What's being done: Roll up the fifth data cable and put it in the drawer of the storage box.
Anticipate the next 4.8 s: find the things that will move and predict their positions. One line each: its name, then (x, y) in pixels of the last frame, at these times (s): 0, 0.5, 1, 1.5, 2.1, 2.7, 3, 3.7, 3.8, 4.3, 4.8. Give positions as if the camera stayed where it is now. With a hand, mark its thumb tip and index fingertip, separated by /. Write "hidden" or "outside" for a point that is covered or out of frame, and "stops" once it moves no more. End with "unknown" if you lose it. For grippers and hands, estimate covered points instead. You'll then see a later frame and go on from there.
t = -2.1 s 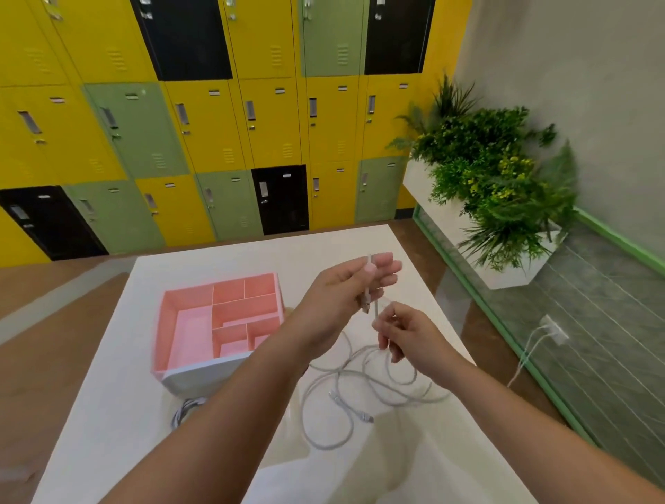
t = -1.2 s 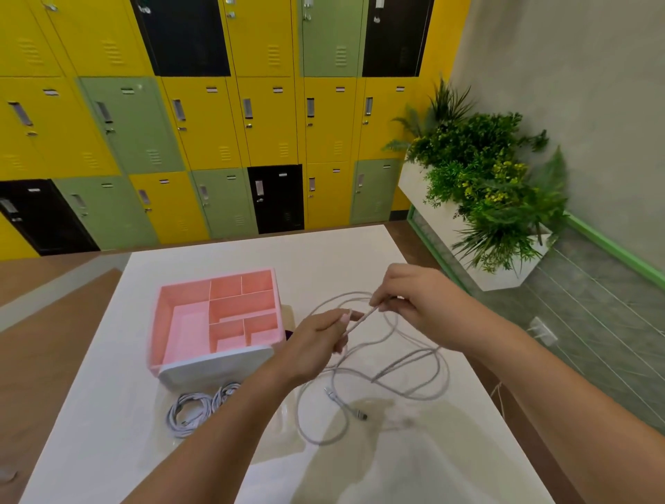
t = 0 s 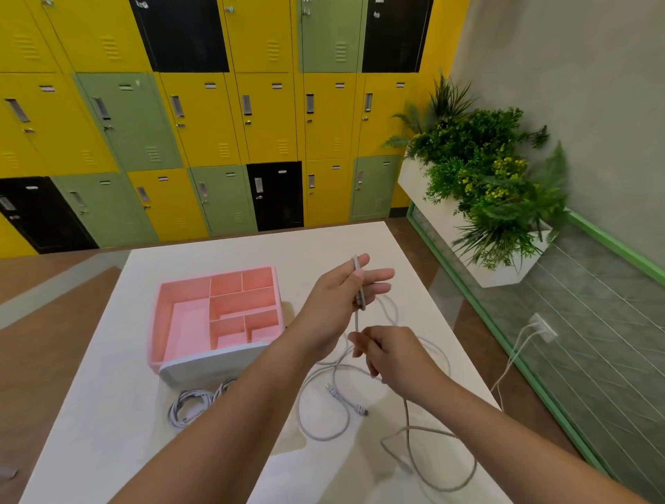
light grey data cable: (359, 317) (365, 306) (373, 289) (373, 284) (352, 292) (372, 312) (377, 295) (358, 294) (358, 296) (354, 333) (364, 321)
left hand: (358, 269)/(372, 256) (350, 298)/(359, 291) (362, 307)/(376, 315) (357, 278)/(361, 323) (358, 287)/(363, 277) (376, 326)/(368, 338) (365, 310)/(381, 303) (340, 287)/(367, 307) (346, 295)/(366, 311) (349, 310)/(363, 324) (360, 304)/(383, 323)
right hand: (350, 331)/(357, 359) (379, 291)/(387, 294) (389, 259)/(389, 268) (395, 284)/(389, 294) (356, 342)/(361, 353) (385, 289)/(383, 297) (407, 267)/(397, 267) (409, 252)/(403, 256) (408, 254)/(403, 257) (411, 234)/(407, 239) (410, 239)/(407, 244)

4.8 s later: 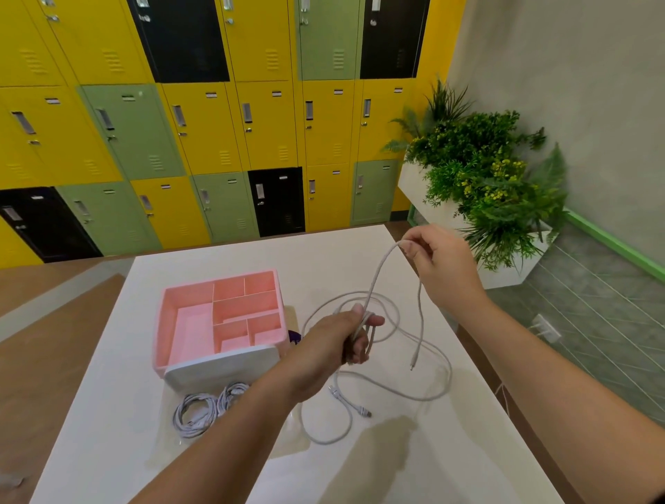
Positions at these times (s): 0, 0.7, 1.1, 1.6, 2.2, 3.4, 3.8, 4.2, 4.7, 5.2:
light grey data cable: (364, 322) (345, 311) (359, 334) (368, 321) (360, 333) (355, 316) (356, 326) (352, 324) (348, 330) (352, 337)
left hand: (359, 304)/(382, 323) (344, 305)/(360, 304) (355, 334)/(376, 343) (367, 311)/(383, 336) (357, 302)/(366, 328) (351, 292)/(354, 306) (351, 294)/(354, 305) (348, 297)/(349, 313) (350, 294)/(352, 315) (355, 298)/(363, 334)
right hand: (407, 240)/(405, 245) (357, 346)/(351, 347) (376, 313)/(370, 326) (384, 295)/(376, 297) (361, 322)/(356, 314) (357, 320)/(357, 332) (366, 311)/(357, 324) (359, 313)/(352, 331) (352, 334)/(358, 348) (370, 299)/(367, 320)

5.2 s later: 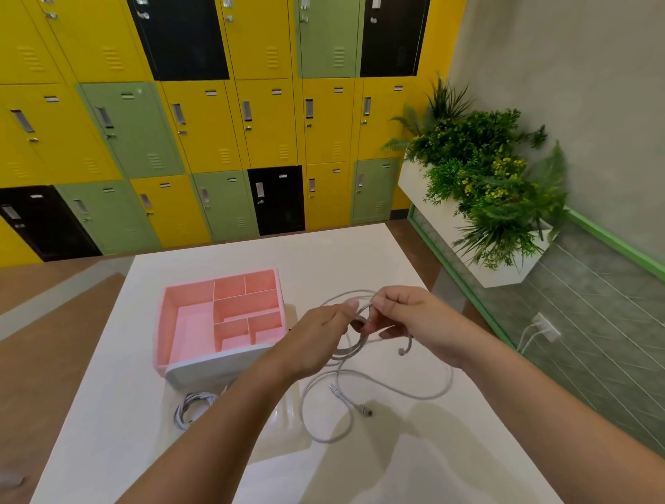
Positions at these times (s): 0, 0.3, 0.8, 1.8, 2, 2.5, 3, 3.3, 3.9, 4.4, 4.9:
light grey data cable: (354, 336) (360, 332) (356, 335) (363, 330) (360, 326) (361, 318) (364, 323) (361, 326) (354, 329) (353, 332) (362, 317)
left hand: (357, 296)/(365, 333) (365, 302)/(353, 330) (361, 296)/(357, 327) (366, 300)/(369, 303) (358, 293)/(359, 307) (362, 288)/(361, 303) (360, 304)/(357, 308) (355, 305)/(353, 311) (351, 309)/(351, 317) (348, 308)/(346, 319) (342, 286)/(355, 301)
right hand: (372, 298)/(369, 319) (375, 288)/(372, 301) (363, 321)/(352, 285) (366, 327)/(359, 302) (363, 321)/(368, 297) (356, 326)/(356, 331) (375, 314)/(372, 325) (373, 316)/(370, 325) (369, 319)/(366, 326) (371, 311)/(368, 323) (377, 310)/(369, 317)

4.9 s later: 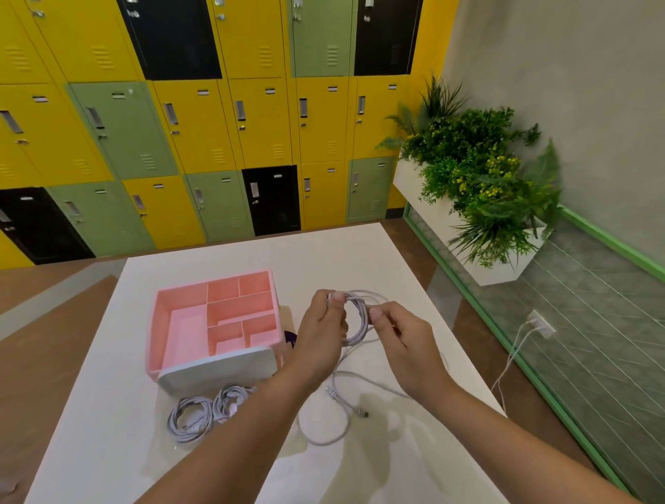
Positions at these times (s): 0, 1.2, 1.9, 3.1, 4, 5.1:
light grey data cable: (356, 319) (360, 333) (361, 334) (370, 341) (359, 311) (360, 331)
left hand: (336, 289)/(349, 303) (350, 311)/(346, 322) (352, 318)/(351, 321) (367, 319)/(359, 324) (351, 298)/(347, 311) (351, 304)/(360, 324)
right hand: (372, 312)/(364, 319) (366, 330)/(365, 311) (373, 323)/(371, 301) (379, 304)/(373, 305) (356, 314)/(351, 308) (366, 325)/(355, 311)

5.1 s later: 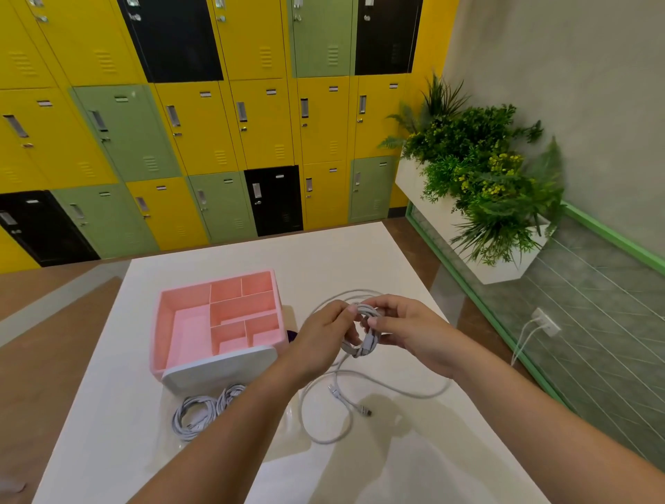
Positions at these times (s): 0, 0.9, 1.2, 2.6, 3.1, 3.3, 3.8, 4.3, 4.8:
light grey data cable: (362, 329) (350, 350) (315, 358) (264, 397) (266, 396) (267, 396) (269, 396) (266, 394) (270, 390)
left hand: (352, 303)/(361, 322) (342, 333)/(343, 347) (305, 339)/(309, 345) (239, 413)/(235, 408) (245, 415)/(238, 407) (244, 414)/(238, 405) (241, 414)/(234, 404) (248, 403)/(234, 386) (247, 411)/(241, 382)
right hand: (367, 323)/(356, 310) (359, 355)/(354, 333) (323, 355)/(319, 336) (254, 402)/(261, 395) (247, 406)/(245, 379) (250, 407)/(249, 385) (254, 405)/(250, 383) (257, 401)/(254, 393) (267, 398)/(263, 403)

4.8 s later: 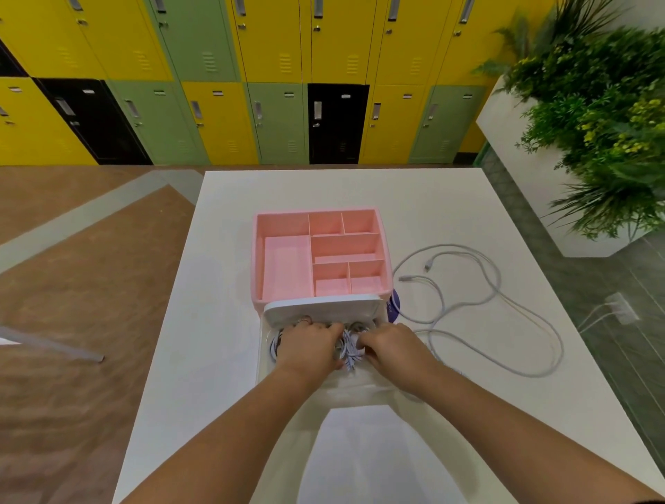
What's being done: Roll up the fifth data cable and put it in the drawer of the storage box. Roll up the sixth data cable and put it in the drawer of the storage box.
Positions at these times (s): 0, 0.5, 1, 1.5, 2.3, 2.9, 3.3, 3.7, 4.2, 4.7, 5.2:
light grey data cable: (501, 365) (501, 365) (501, 365) (486, 353) (498, 322) (553, 248) (497, 309) (492, 321) (468, 355) (483, 373) (489, 336)
left hand: (344, 355)/(337, 324) (336, 344)/(336, 331) (370, 333)/(368, 333) (448, 351)/(451, 342) (468, 315)/(461, 318) (472, 321)/(470, 350) (489, 312)/(495, 350) (477, 343)/(483, 380) (476, 345)/(486, 327) (472, 379)/(468, 402) (456, 351)/(466, 367)
right hand: (367, 347)/(361, 350) (376, 347)/(366, 341) (419, 343)/(415, 341) (495, 358)/(492, 352) (515, 332)/(504, 306) (593, 245)/(590, 250) (484, 323)/(482, 277) (504, 316)/(493, 317) (467, 384)/(466, 409) (500, 367)/(506, 377) (521, 331)/(519, 343)

